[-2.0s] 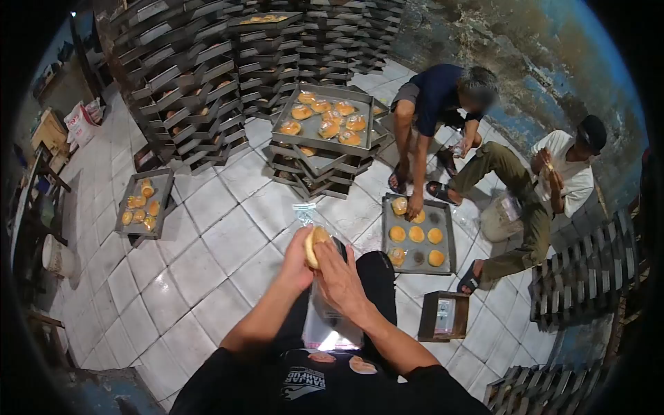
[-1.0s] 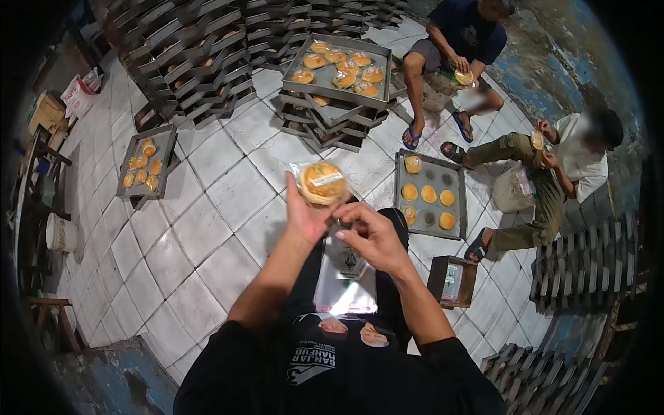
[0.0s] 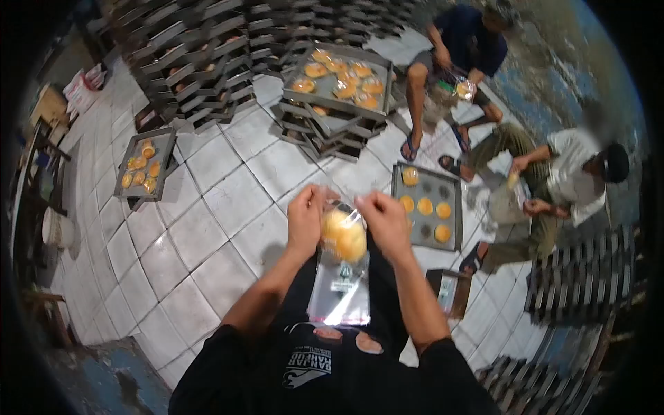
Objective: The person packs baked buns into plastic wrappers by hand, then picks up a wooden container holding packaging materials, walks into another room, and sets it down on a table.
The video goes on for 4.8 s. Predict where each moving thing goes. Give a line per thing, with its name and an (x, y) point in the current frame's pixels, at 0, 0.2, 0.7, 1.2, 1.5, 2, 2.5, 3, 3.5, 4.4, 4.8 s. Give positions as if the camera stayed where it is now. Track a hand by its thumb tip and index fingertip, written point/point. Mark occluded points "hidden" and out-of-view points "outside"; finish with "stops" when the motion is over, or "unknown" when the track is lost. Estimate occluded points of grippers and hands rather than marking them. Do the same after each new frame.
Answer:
round golden bun: (343, 234) (336, 212) (385, 229) (419, 230) stops
clear plastic wrapper: (342, 224) (336, 212) (383, 226) (419, 230) stops
round golden bun: (407, 203) (407, 203) (407, 203) (407, 203) (407, 203) (407, 203) (404, 200) (383, 224) (330, 227) (309, 195) (302, 196)
clear plastic wrapper: hidden hidden hidden (357, 261) (359, 231) (316, 185) (329, 179) (339, 185) (324, 185) (309, 194) (302, 196)
left hand: (321, 185)/(329, 195) (306, 212)/(308, 223) (344, 220)/(344, 205) (331, 274)/(338, 264) (342, 236)/(341, 245) (328, 203)/(320, 199) (337, 190)/(335, 194) (333, 184)/(334, 189) (321, 205)/(338, 206) (285, 184)/(315, 179) (278, 186)/(305, 181)
right hand: (360, 199)/(362, 213) (371, 217)/(374, 235) (401, 236)/(413, 222) (384, 283)/(391, 261) (417, 246)/(415, 246) (412, 206)/(413, 210) (401, 201)/(406, 201) (379, 241)/(392, 216) (333, 263)/(330, 234) (333, 284)/(334, 281) (335, 273)/(344, 270)

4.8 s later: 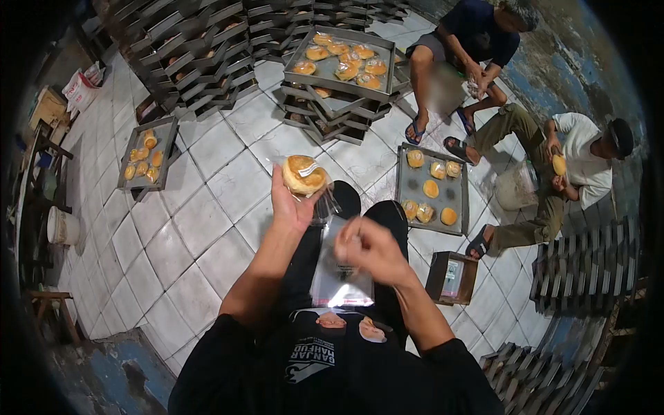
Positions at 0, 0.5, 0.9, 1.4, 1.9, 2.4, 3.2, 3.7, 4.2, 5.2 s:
round golden bun: (304, 174) (339, 211) (343, 208) (340, 213) (430, 188) stops
clear plastic wrapper: (304, 174) (339, 212) (343, 202) (340, 214) (430, 188) stops
stack of green-printed plastic wrappers: (342, 276) (342, 276) (342, 276) (342, 276) (340, 267) (364, 246) (453, 280) stops
left hand: (280, 165)/(307, 159) (308, 184)/(339, 184) (327, 179)/(335, 183) (312, 206)/(315, 220) (334, 233)/(329, 226) (401, 231)/(402, 219) (356, 212)/(353, 188) (357, 194)/(353, 186) (330, 193)/(327, 186) (329, 192)/(327, 184)
right hand: (339, 251)/(347, 249) (350, 237)/(357, 225) (363, 189)/(369, 195) (359, 230)/(356, 236) (426, 202)/(438, 192) (419, 268)/(415, 252) (448, 289)/(446, 292) (369, 328)/(371, 328) (384, 205)/(394, 192) (388, 207)/(394, 199)

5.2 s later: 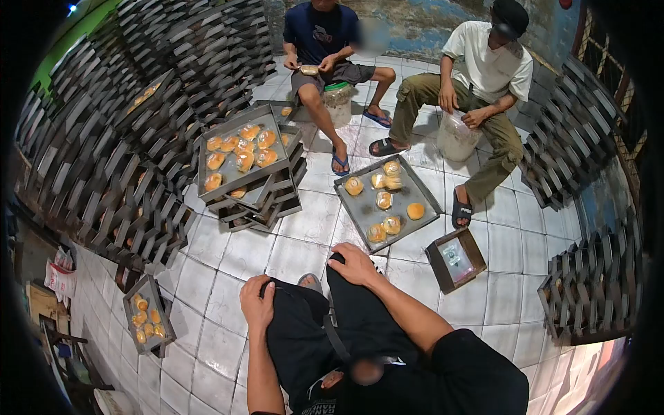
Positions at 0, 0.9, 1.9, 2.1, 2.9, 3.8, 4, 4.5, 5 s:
left hand: (272, 286)/(268, 280) (272, 285)/(269, 280) (272, 285)/(269, 280) (275, 282)/(271, 278) (275, 276)/(270, 275) (285, 272)/(278, 268) (291, 269)/(284, 265) (297, 265)/(289, 262) (297, 266)/(291, 262)
right hand: (332, 262)/(335, 251) (333, 261)/(335, 251) (333, 252)/(337, 237) (340, 193)/(339, 194) (376, 170)/(361, 178) (471, 255)/(468, 256) (469, 261)/(469, 262) (471, 266)/(474, 266) (416, 316)/(415, 319)

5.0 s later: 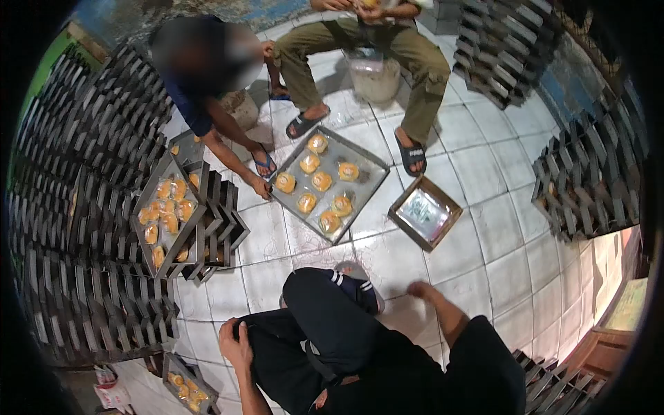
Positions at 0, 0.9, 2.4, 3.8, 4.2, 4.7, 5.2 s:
left hand: (242, 326)/(237, 323) (232, 343)/(226, 339) (231, 345)/(227, 341) (230, 346)/(225, 342) (233, 344)/(229, 340) (240, 326)/(236, 323) (241, 325)/(239, 322)
right hand: (405, 292)/(406, 294) (275, 330)/(267, 308) (280, 325)/(275, 309) (278, 324)/(272, 309) (349, 259)/(350, 254) (441, 245)/(442, 248) (435, 242)/(435, 240)

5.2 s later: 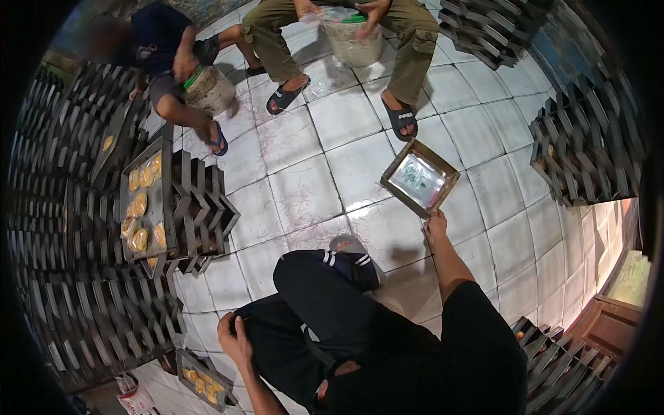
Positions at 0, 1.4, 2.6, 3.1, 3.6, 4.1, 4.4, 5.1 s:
brown wooden box: (420, 178) (420, 178) (415, 197) (350, 212) (286, 177) (326, 174) (314, 188) (221, 319)
left hand: (237, 320)/(234, 316) (239, 316)/(234, 314) (233, 315)/(227, 311) (221, 336)/(222, 330) (197, 400)/(206, 402) outside outside outside
right hand: (432, 209)/(432, 208) (434, 209)/(434, 207) (423, 215)/(421, 216) (375, 226)/(379, 229) (333, 187)/(336, 189) (348, 160)/(354, 159) (328, 180)/(333, 182) (220, 344)/(225, 344)

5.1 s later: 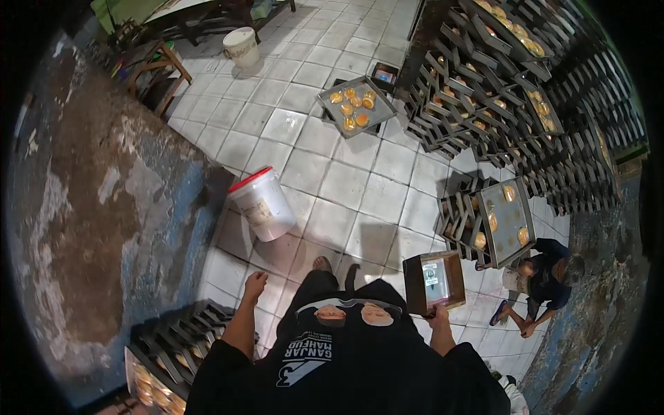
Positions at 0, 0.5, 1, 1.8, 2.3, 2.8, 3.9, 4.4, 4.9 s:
brown wooden box: (434, 282) (395, 196) (372, 149) (353, 134) (344, 116) (322, 78) (336, 53) (335, 56) (340, 54)
white bucket with red lid: (261, 204) (261, 204) (271, 160) (255, 204) (248, 212) stops
wooden box with blue-printed wrappers: (384, 77) (384, 77) (384, 77) (384, 77) (384, 77) (384, 77) (385, 76) (383, 65) (370, 93)
left hand: (266, 273)/(266, 274) (254, 163)/(247, 172) (257, 130)/(246, 149) (257, 212)/(256, 213) (266, 203)/(272, 216) (308, 78)/(305, 80) (325, 47)/(324, 48) (323, 50)/(321, 51) (325, 52)/(326, 54)
right hand: (434, 302)/(431, 301) (405, 216)/(407, 216) (381, 158)/(383, 159) (362, 138)/(364, 141) (354, 120)/(357, 123) (343, 80)/(348, 84) (381, 82)/(381, 86) (375, 72)/(376, 75) (350, 96)/(348, 102)

